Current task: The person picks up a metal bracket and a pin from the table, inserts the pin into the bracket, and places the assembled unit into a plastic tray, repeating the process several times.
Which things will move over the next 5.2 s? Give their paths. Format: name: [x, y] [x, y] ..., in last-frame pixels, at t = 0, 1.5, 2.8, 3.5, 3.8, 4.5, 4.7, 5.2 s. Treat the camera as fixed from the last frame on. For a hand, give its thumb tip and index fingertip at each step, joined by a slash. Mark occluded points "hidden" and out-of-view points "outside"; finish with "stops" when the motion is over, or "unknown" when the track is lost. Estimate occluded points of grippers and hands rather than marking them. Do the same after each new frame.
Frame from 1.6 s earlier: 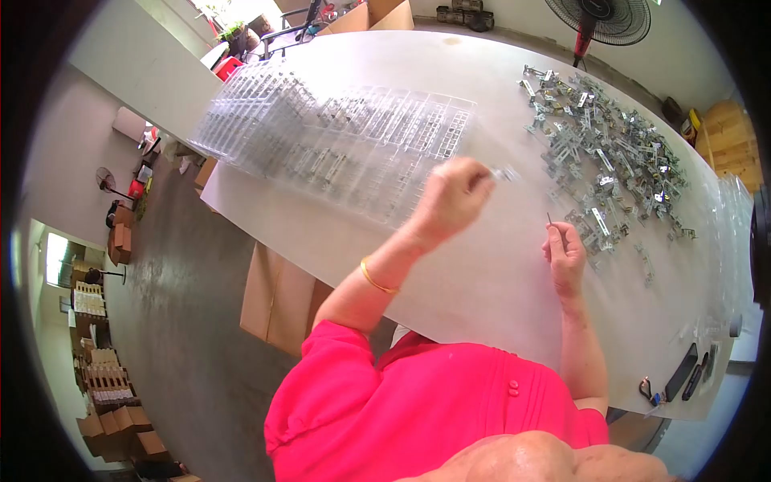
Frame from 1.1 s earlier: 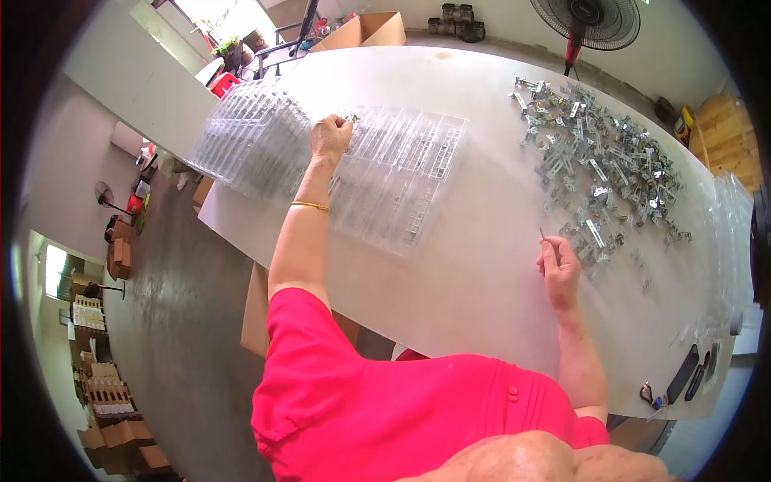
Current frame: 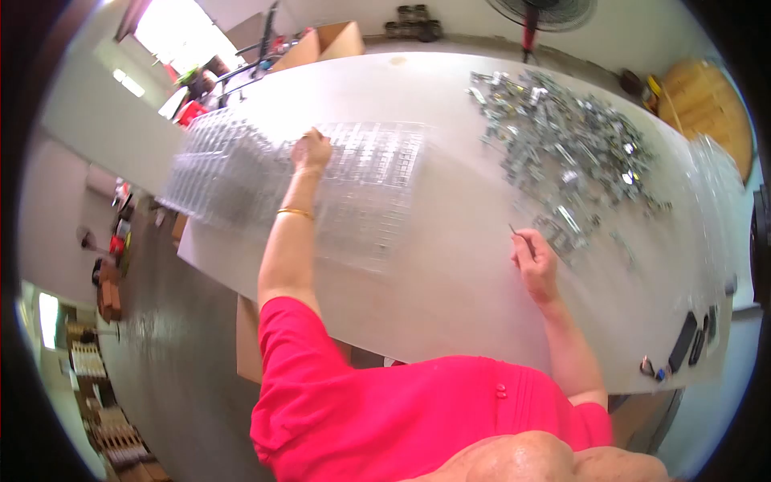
thin metal pin: [513, 230] [493, 274] [509, 234] [532, 225] [512, 232] [509, 233] [507, 230] [529, 230]
metal bracket: [569, 221] [592, 198] [494, 229] [505, 242] [492, 227] [501, 237] [503, 240] [508, 247]
left hand: [326, 137]/[320, 140] [590, 211]/[590, 204] [490, 230]/[489, 229] [501, 241]/[500, 240] [487, 228]/[490, 231] [495, 237]/[496, 236] [495, 239]/[496, 239] [499, 244]/[500, 246]
right hand: [518, 238]/[516, 239] [485, 277]/[481, 266] [514, 244]/[513, 236] [529, 235]/[528, 234] [517, 240]/[515, 242] [515, 241]/[511, 239] [517, 242]/[508, 239] [528, 237]/[524, 236]

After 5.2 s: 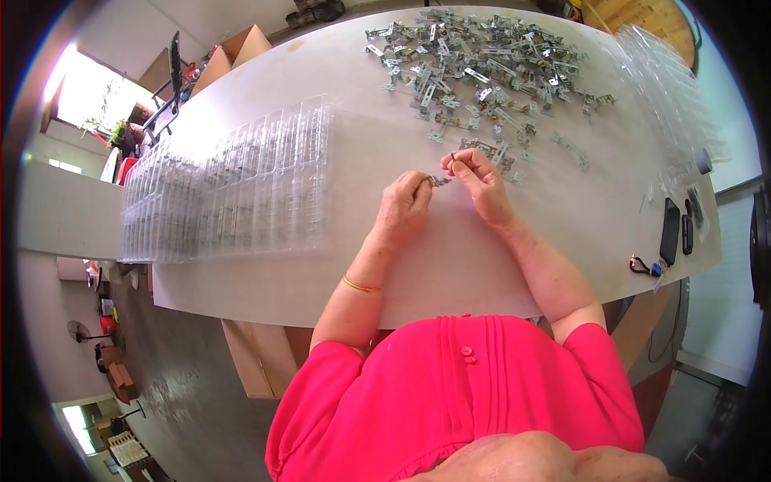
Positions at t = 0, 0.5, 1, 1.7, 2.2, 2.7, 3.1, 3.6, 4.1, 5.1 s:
thin metal pin: [453, 158] [441, 168] [445, 159] [430, 172] [431, 170] [446, 158] [433, 168] [432, 167] [436, 170] [453, 151]
metal bracket: [437, 182] [429, 173] [417, 167] [419, 169] [427, 175] [419, 168] [419, 167] [428, 175] [439, 184] [446, 177]
left hand: [427, 181]/[429, 183] [416, 179]/[427, 175] [405, 163]/[419, 156] [414, 170]/[414, 174] [425, 180]/[423, 179] [416, 171]/[420, 176] [411, 168]/[420, 177] [423, 177]/[420, 178] [429, 187]/[426, 187] [436, 195]/[442, 187]
right hand: [454, 165]/[450, 165] [443, 179]/[444, 174] [450, 164]/[444, 164] [437, 180]/[435, 178] [435, 182]/[436, 177] [446, 167]/[446, 168] [440, 176]/[439, 178] [441, 175]/[439, 173] [444, 172]/[438, 178] [460, 157]/[454, 158]

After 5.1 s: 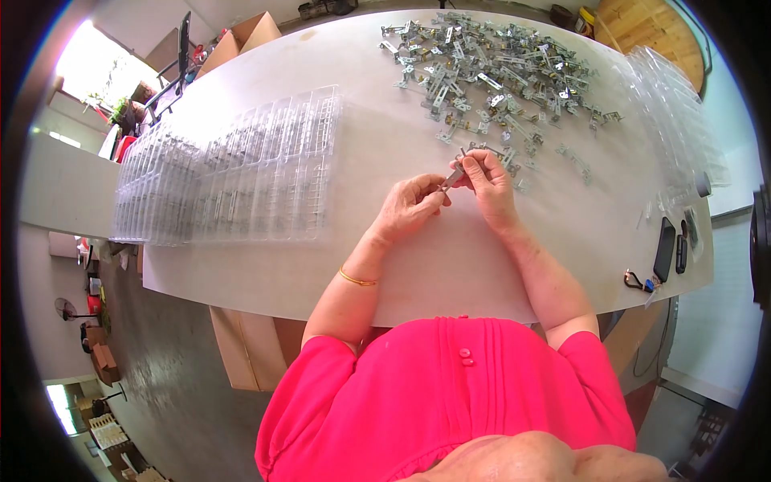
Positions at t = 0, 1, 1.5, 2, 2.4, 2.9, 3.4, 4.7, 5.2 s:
thin metal pin: [463, 153] [438, 178] [439, 173] [443, 168] [445, 166] [447, 164] [447, 165] [447, 210] [447, 209]
metal bracket: [453, 178] [435, 163] [425, 161] [420, 165] [416, 163] [304, 156] [242, 194] hidden hidden
left hand: [442, 196]/[448, 188] [436, 183]/[430, 159] [424, 175]/[420, 160] [417, 176]/[410, 174] [411, 172]/[403, 167] [310, 159]/[306, 158] [242, 195]/[238, 201] [470, 155]/[469, 151] [503, 168]/[495, 158]
right hand: [469, 160]/[463, 160] [448, 181]/[449, 178] [448, 181]/[451, 180] [452, 174]/[451, 175] [451, 173]/[451, 175] [454, 170]/[452, 174] [453, 171]/[452, 175] [440, 207]/[438, 204] [442, 209]/[435, 195]

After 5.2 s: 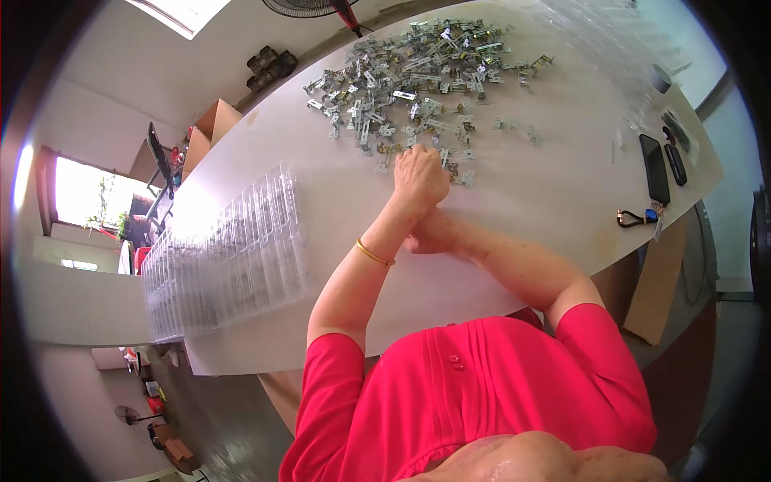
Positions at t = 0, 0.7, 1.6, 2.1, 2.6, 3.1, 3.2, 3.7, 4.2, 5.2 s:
thin metal pin: [402, 232] [401, 230] [386, 185] [386, 190] [387, 189] [384, 193] [383, 193] [380, 190] [394, 182] [388, 188]
metal bracket: hidden [443, 134] [369, 195] [372, 195] [384, 206] [366, 198] [369, 198] [381, 204] [388, 210] [364, 205]
left hand: [441, 172]/[431, 165] [439, 149]/[429, 151] [354, 201]/[367, 202] [366, 203]/[370, 208] [381, 212]/[376, 212] [358, 205]/[365, 208] [360, 206]/[367, 208] [374, 210]/[374, 214] [378, 214]/[380, 221] [349, 206]/[360, 195]
right hand: [399, 233]/[386, 224] [397, 233]/[394, 229] [396, 186]/[398, 189] [394, 193]/[392, 191] [391, 196]/[393, 193] [389, 199]/[391, 200] [389, 199]/[392, 200] [396, 196]/[388, 198] [398, 188]/[393, 191] [394, 190]/[391, 194]

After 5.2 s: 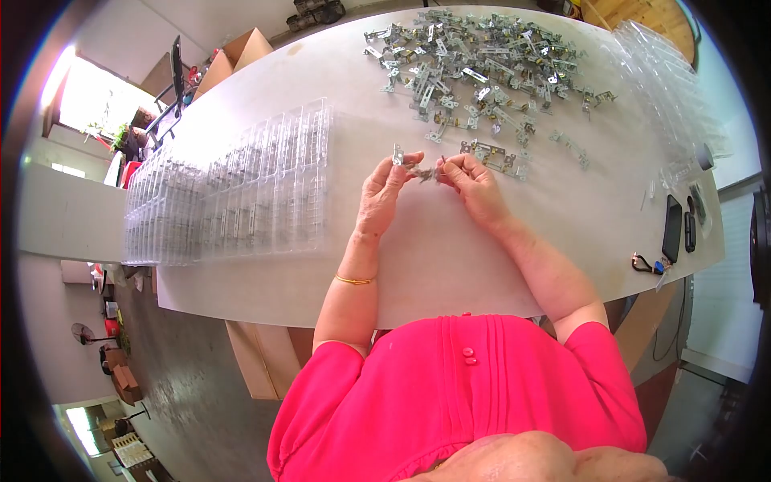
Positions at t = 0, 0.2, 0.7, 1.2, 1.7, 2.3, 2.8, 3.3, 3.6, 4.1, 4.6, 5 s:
thin metal pin: [443, 159] [435, 164] [430, 172] [429, 174] [447, 159] [433, 169] [430, 175] [435, 170] [445, 157] [429, 169] [430, 181] [446, 155]
metal bracket: [413, 169] [408, 176] [419, 174] [419, 181] [439, 183] [418, 172] [423, 188] [425, 189] [438, 178] [425, 160] [430, 160] [436, 170]
left hand: [399, 165]/[413, 156] [401, 165]/[416, 176] [414, 171]/[419, 181] [427, 179]/[422, 182] [433, 182]/[432, 190] [413, 171]/[420, 185] [435, 192]/[429, 193] [434, 188]/[429, 184] [427, 191]/[433, 186] [425, 181]/[422, 165] [426, 185]/[423, 166] [425, 183]/[431, 181]
right hand: [449, 163]/[443, 167] [443, 169]/[439, 172] [435, 179]/[434, 178] [438, 181]/[438, 175] [447, 170]/[449, 166] [437, 176]/[439, 176] [439, 178]/[432, 180] [438, 176]/[435, 176] [451, 162]/[446, 162] [441, 176]/[438, 169] [438, 184]/[437, 179] [451, 161]/[447, 161]

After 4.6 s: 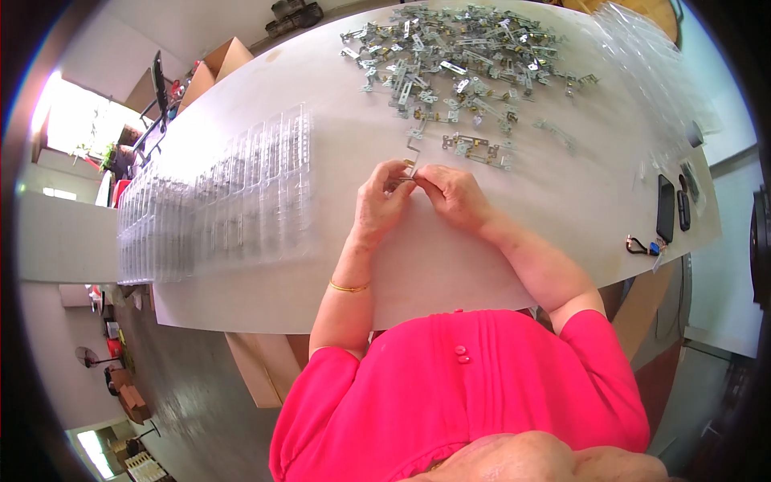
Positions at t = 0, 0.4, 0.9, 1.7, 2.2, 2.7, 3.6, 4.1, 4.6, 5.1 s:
thin metal pin: [412, 178] [427, 151] [427, 149] [419, 162] [418, 165] [416, 167] [419, 209] [409, 206] [398, 202] [413, 154]
metal bracket: [412, 157] [418, 167] [414, 177] [236, 141] [231, 158] hidden hidden hidden hidden hidden
metal bracket: [473, 154] [473, 154] [473, 154] [473, 154] [473, 154] [473, 154] [473, 154] [490, 159] [405, 151] [395, 164]
left hand: [410, 182]/[405, 164] [407, 181]/[414, 179] [416, 186]/[406, 178] [239, 147]/[240, 151] [239, 159]/[235, 164] [241, 162]/[234, 163] [475, 153]/[472, 141] [489, 166]/[486, 159] [408, 156]/[398, 159] [401, 177]/[390, 162]
right hand: [421, 181]/[419, 176] [433, 157]/[429, 157] [434, 156]/[427, 155] [425, 166]/[421, 166] unknown

